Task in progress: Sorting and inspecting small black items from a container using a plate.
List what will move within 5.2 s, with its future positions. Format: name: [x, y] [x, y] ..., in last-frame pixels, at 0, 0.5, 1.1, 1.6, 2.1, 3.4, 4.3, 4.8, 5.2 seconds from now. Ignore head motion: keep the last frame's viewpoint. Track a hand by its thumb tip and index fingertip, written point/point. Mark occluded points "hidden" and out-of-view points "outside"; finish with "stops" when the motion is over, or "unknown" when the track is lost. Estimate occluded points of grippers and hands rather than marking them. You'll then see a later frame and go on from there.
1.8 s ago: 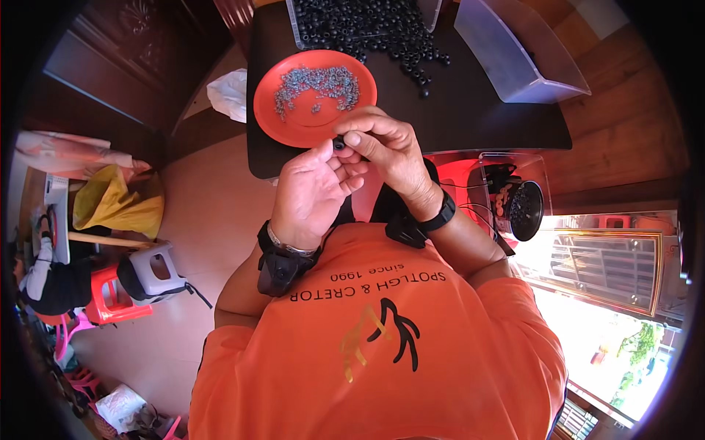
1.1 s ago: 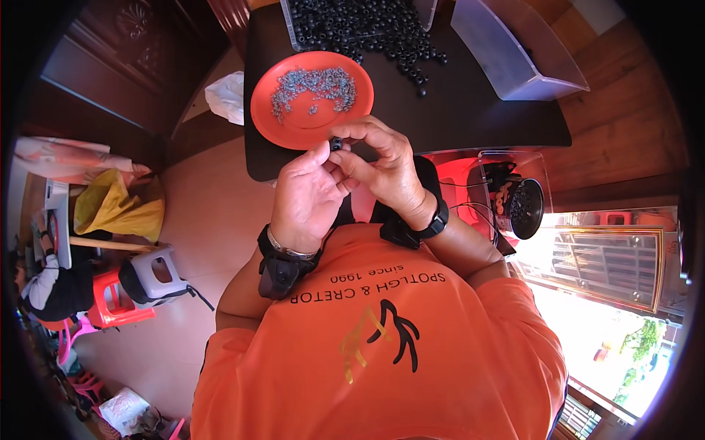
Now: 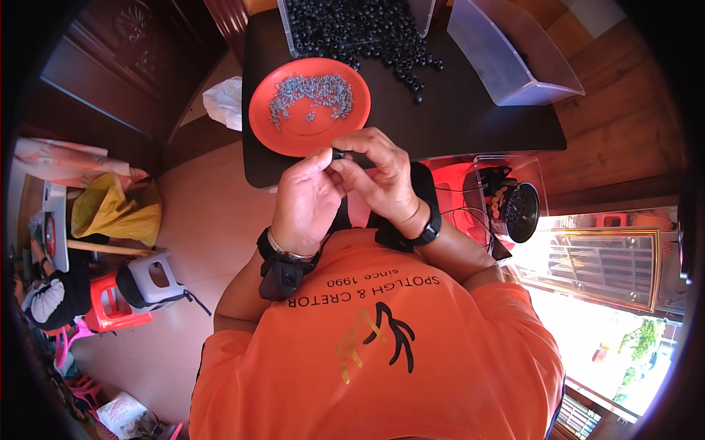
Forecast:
black plastic bead: hidden hidden hidden [329, 145] [319, 153] [284, 160] [318, 152] stops
left hand: [315, 149]/[338, 143] [312, 148]/[336, 154] [299, 154]/[319, 161] [310, 142]/[337, 136] [301, 152]/[323, 146] [271, 161]/[289, 159] [306, 148]/[329, 138] [308, 146]/[331, 136] [303, 150]/[326, 141]
right hand: [341, 161]/[340, 143] [521, 8]/outside [385, 63]/[386, 57] [334, 161]/[328, 138] [325, 170]/[317, 147] [319, 97]/[317, 96] [324, 148]/[319, 143] [328, 155]/[316, 140] [330, 164]/[314, 147]

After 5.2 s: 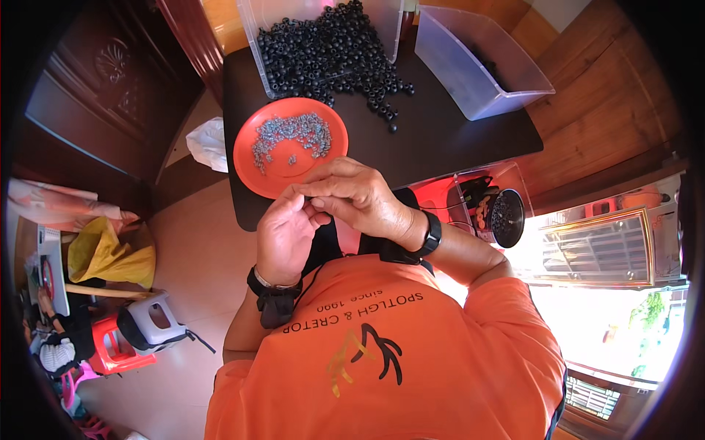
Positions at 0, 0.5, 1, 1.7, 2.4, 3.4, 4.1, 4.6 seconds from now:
black plastic bead: [302, 192] [299, 192] [284, 197] [302, 186] [316, 192] [320, 193] [326, 194] [328, 196]
small black plastic insert: hidden hidden hidden [332, 121] [330, 170] [323, 190] hidden hidden
left hand: [292, 192]/[312, 181] [284, 192]/[301, 193] [271, 198]/[286, 200] [287, 186]/[308, 189] [297, 190]/[323, 191] [303, 188]/[327, 189] [309, 188]/[327, 182] [311, 186]/[329, 181]
right hand: [318, 203]/[302, 190] [330, 150]/[320, 140] [351, 66]/[353, 64] [338, 114]/[324, 117] [339, 166]/[324, 160] [330, 188]/[315, 185] [328, 211]/[320, 183] [328, 209]/[323, 184]

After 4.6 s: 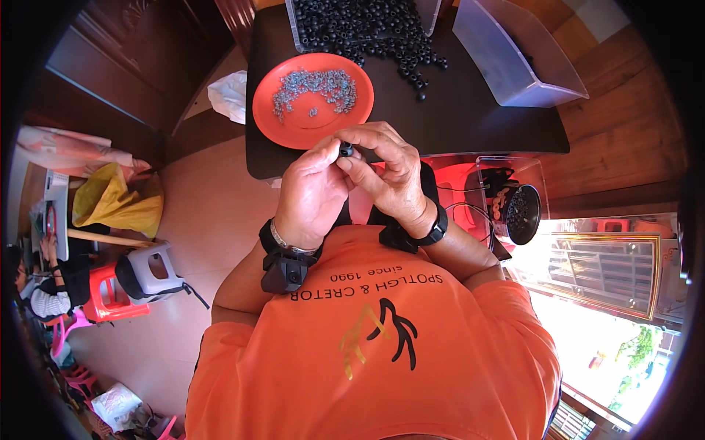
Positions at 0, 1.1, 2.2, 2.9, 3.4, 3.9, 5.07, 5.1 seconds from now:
black plastic bead: [346, 150] [500, 13] hidden hidden hidden hidden hidden hidden
black plastic bead: hidden hidden [368, 51] [331, 139] [337, 143] [317, 147] [290, 150] [292, 149]
left hand: [330, 138]/[349, 135] [306, 140]/[333, 140] [295, 141]/[318, 147] [316, 136]/[339, 139] [318, 143]/[343, 141] [300, 147]/[319, 147] [277, 148]/[296, 154] [278, 148]/[297, 153]
right hand: [343, 164]/[342, 136] [496, 19]/[501, 7] [371, 50]/[369, 50] [337, 148]/[331, 134] [346, 147]/[342, 132] [337, 138]/[331, 129] [330, 94]/[326, 93] [330, 94]/[326, 93]

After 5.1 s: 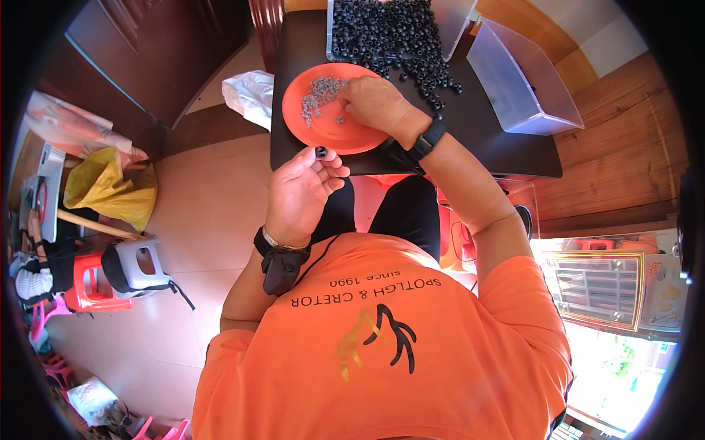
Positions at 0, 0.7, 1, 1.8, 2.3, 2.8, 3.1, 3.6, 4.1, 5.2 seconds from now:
black plastic bead: [321, 152] [345, 135] [349, 133] [350, 145] [335, 146] [321, 148] [317, 149] [326, 148] [320, 148] [358, 140]
small metal spring: hidden [353, 108] [351, 123] hidden hidden hidden hidden hidden hidden hidden
left hand: [307, 149]/[325, 157] [329, 130]/[348, 138] [334, 126]/[356, 134] [335, 140]/[353, 143] unknown
right hand: [353, 105]/[348, 103] [360, 105]/[356, 99] [359, 117]/[356, 113] [357, 136]/[348, 129] [392, 76]/[388, 68] [388, 76]/[383, 71] [392, 77]/[391, 70] [405, 67]/[405, 64] [394, 66]/[390, 64] [382, 123]/[372, 114]

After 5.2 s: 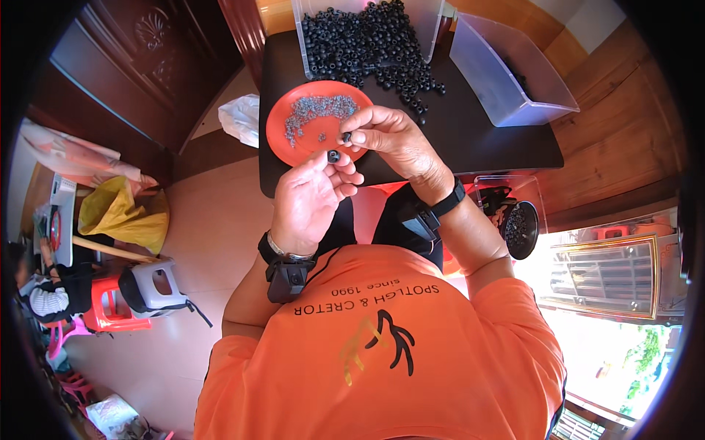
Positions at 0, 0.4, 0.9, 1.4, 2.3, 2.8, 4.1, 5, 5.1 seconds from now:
black plastic bead: hidden hidden hidden hidden hidden hidden [371, 84] [315, 170] [306, 171]
small black plastic insert: [346, 137] [342, 147] [339, 157] hidden hidden hidden hidden hidden hidden
left hand: [315, 150]/[339, 159] [320, 153]/[343, 161] [320, 155]/[343, 160] [323, 159]/[341, 157] [332, 159]/[344, 160] [320, 161]/[341, 168] [310, 161]/[331, 165] [302, 171]/[319, 172] [293, 173]/[310, 174]
right hand: [353, 137]/[344, 130] [352, 149]/[343, 142] [346, 161]/[340, 153] [347, 180]/[345, 156] [351, 173]/[349, 162] [524, 27]/[531, 24] [375, 93]/[372, 83] [360, 131]/[355, 121] [360, 123]/[355, 115]

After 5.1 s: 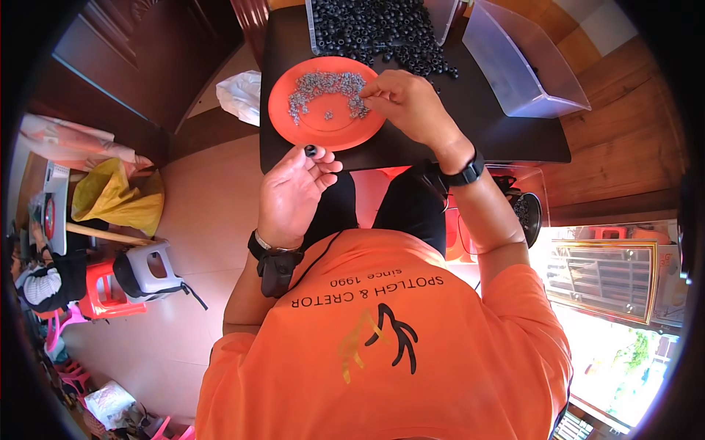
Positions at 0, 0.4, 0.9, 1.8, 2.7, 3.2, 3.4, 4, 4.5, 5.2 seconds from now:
black plastic bead: [311, 151] [297, 153] [300, 152] [338, 157] [328, 156] [333, 153] [341, 152] [338, 148] [341, 150] [344, 152]
small black plastic insert: hidden hidden hidden hidden hidden [396, 53] [388, 87] [348, 138] [345, 144] hidden
left hand: [297, 152]/[315, 154] [285, 152]/[299, 158] [289, 151]/[303, 157] [325, 151]/[340, 158] [315, 154]/[332, 162] [320, 152]/[336, 158] [326, 150]/[344, 158] [320, 146]/[343, 151] [324, 145]/[345, 144] [330, 147]/[345, 146]
right hand: [370, 102]/[365, 93] [337, 112]/[330, 109] [344, 102]/[339, 95] [355, 150]/[354, 144] [409, 67]/[409, 66] [404, 59]/[399, 52] [397, 88]/[383, 74] [355, 143]/[348, 134] [349, 155]/[347, 140] [350, 164]/[357, 147]

